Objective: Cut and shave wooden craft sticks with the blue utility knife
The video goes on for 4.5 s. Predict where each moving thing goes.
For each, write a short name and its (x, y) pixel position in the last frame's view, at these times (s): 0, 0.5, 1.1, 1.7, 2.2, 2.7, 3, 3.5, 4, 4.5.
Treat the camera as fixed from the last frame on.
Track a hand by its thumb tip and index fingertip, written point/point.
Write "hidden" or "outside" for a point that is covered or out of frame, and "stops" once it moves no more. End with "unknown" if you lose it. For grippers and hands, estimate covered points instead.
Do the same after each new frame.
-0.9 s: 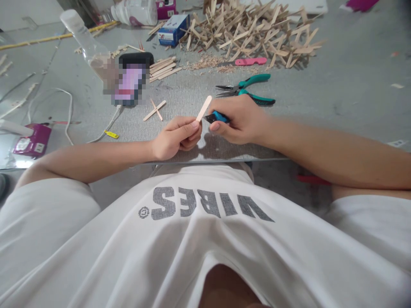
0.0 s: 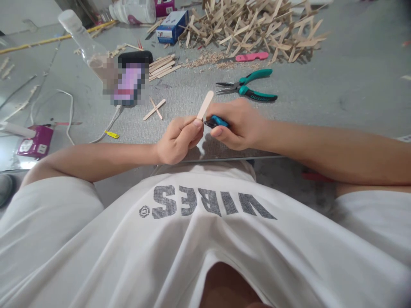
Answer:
wooden craft stick: (204, 109) (203, 111) (203, 111) (203, 111) (203, 111) (203, 111) (203, 110) (203, 111) (203, 113) (198, 100)
blue utility knife: (219, 121) (219, 120) (219, 120) (219, 120) (219, 120) (218, 121) (218, 120) (218, 120) (218, 122) (220, 108)
left hand: (208, 121)/(186, 140) (212, 123)/(184, 142) (213, 123)/(186, 142) (211, 124)/(185, 142) (209, 126)/(184, 142) (208, 126)/(184, 142) (207, 126)/(184, 142) (209, 125)/(184, 142) (212, 131)/(187, 144) (206, 105)/(186, 135)
right hand: (210, 135)/(211, 128) (207, 134)/(213, 125) (209, 134)/(213, 126) (209, 135)/(214, 125) (209, 134)/(215, 126) (209, 134)/(215, 125) (209, 134)/(216, 125) (209, 135)/(214, 126) (208, 136)/(209, 128) (203, 119)/(211, 109)

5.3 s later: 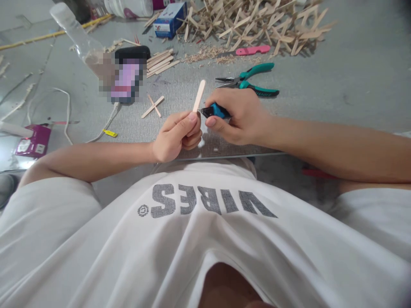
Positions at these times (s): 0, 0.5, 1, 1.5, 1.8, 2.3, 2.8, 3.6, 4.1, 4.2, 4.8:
wooden craft stick: (198, 99) (201, 108) (200, 110) (196, 96) (194, 96) (198, 99) (208, 112) (203, 111) (202, 110) (202, 110) (204, 118)
blue utility knife: (218, 110) (218, 117) (216, 119) (215, 108) (225, 94) (218, 114) (233, 103) (218, 117) (218, 115) (218, 117) (214, 123)
left hand: (207, 105)/(183, 134) (211, 122)/(183, 139) (204, 131)/(187, 143) (207, 108)/(184, 130) (202, 104)/(182, 132) (203, 109)/(187, 133) (211, 121)/(206, 138) (209, 122)/(193, 144) (207, 122)/(191, 142) (208, 126)/(191, 144) (214, 136)/(191, 148)
right hand: (205, 124)/(206, 116) (209, 131)/(211, 125) (205, 129)/(208, 128) (200, 121)/(202, 110) (207, 108)/(208, 101) (206, 124)/(199, 118) (210, 118)/(212, 109) (215, 128)/(203, 122) (213, 127)/(205, 123) (213, 129)/(205, 124) (213, 127)/(207, 136)

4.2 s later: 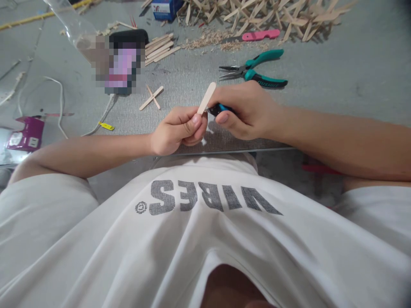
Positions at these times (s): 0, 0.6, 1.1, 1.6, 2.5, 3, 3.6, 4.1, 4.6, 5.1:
wooden craft stick: (205, 101) (207, 110) (209, 105) (207, 105) (209, 105) (198, 92) (201, 94) (203, 100) (204, 98) (205, 97)
blue utility knife: (221, 109) (217, 116) (225, 116) (227, 104) (223, 112) (226, 87) (224, 95) (220, 109) (218, 107) (219, 106)
left hand: (211, 118)/(192, 138) (218, 129)/(191, 142) (222, 120)/(196, 138) (226, 129)/(196, 131) (216, 150)/(190, 127) (217, 137)/(189, 118) (218, 135)/(190, 121) (218, 128)/(190, 128) (209, 112)/(188, 128) (207, 111)/(188, 129)
right hand: (216, 122)/(206, 117) (217, 119)/(209, 129) (213, 103)/(232, 127) (209, 113)/(213, 114) (206, 122)/(211, 114) (210, 92)/(209, 89) (206, 107)/(208, 98) (217, 124)/(204, 113) (216, 117)/(203, 110) (218, 117)/(204, 109)

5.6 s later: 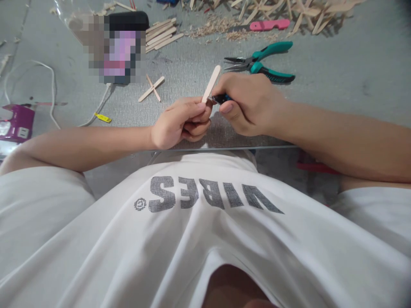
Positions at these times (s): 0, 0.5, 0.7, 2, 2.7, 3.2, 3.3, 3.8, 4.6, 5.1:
wooden craft stick: (209, 87) (211, 90) (212, 92) (212, 91) (217, 101) (214, 94) (212, 90) (214, 88) (215, 93) (215, 94)
blue utility knife: (223, 98) (223, 101) (224, 104) (224, 102) (226, 111) (221, 106) (219, 103) (233, 109) (224, 105) (224, 106)
left hand: (212, 101)/(190, 123) (213, 101)/(189, 124) (213, 105)/(188, 127) (215, 104)/(188, 125) (219, 116)/(191, 132) (217, 109)/(191, 127) (215, 106)/(191, 124) (218, 105)/(193, 121) (218, 109)/(190, 124) (223, 111)/(190, 125)
right hand: (222, 110)/(208, 102) (224, 113)/(209, 105) (226, 115)/(208, 106) (224, 115)/(209, 106) (225, 123)/(206, 112) (223, 111)/(204, 114) (221, 105)/(209, 116) (219, 93)/(225, 121) (222, 113)/(214, 115) (222, 116)/(211, 117)

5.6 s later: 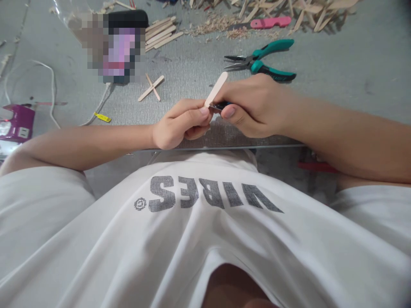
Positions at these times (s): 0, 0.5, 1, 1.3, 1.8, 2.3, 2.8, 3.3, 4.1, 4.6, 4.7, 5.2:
wooden craft stick: (214, 92) (214, 98) (214, 99) (213, 87) (211, 85) (213, 91) (213, 97) (213, 86) (213, 86) (214, 89) (212, 88) (208, 81)
blue utility knife: (223, 105) (222, 111) (221, 111) (221, 103) (223, 100) (221, 105) (219, 109) (222, 101) (224, 100) (221, 104) (221, 103) (230, 90)
left hand: (217, 107)/(189, 126) (215, 117)/(193, 134) (219, 113)/(192, 134) (219, 102)/(193, 126) (215, 99)/(192, 122) (216, 104)/(191, 127) (218, 113)/(193, 132) (217, 96)/(194, 120) (222, 96)/(192, 124) (218, 100)/(193, 127) (219, 100)/(193, 126) (213, 93)/(192, 119)
right hand: (220, 116)/(210, 115) (215, 123)/(209, 116) (216, 121)/(207, 114) (213, 113)/(210, 99) (220, 110)/(212, 99) (219, 117)/(204, 110) (218, 121)/(204, 115) (211, 110)/(205, 99) (220, 111)/(209, 101) (217, 115)/(202, 108) (213, 112)/(202, 104) (217, 104)/(210, 87)

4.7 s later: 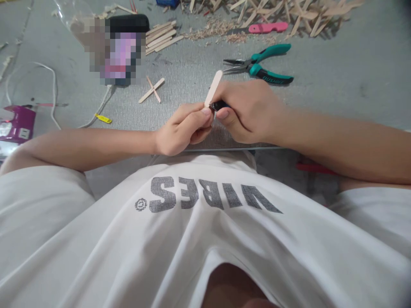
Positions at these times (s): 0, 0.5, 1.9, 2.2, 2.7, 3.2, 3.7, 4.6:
wooden craft stick: (212, 92) (208, 84) (212, 86) (203, 79) (207, 83) (211, 91) (220, 98) (224, 98)
blue utility knife: (221, 105) (229, 93) (232, 97) (248, 87) (222, 96) (222, 102) (227, 109) (229, 109)
left hand: (218, 103)/(193, 128) (213, 96)/(192, 121) (210, 99)/(193, 123) (202, 93)/(191, 112) (211, 95)/(191, 118) (220, 103)/(192, 128) (216, 114)/(192, 132) (216, 112)/(194, 132)
right hand: (213, 114)/(202, 107) (217, 106)/(210, 89) (208, 114)/(215, 92) (210, 110)/(213, 86) (215, 106)/(202, 98) (217, 116)/(200, 109) (225, 118)/(206, 115) (227, 106)/(218, 125)

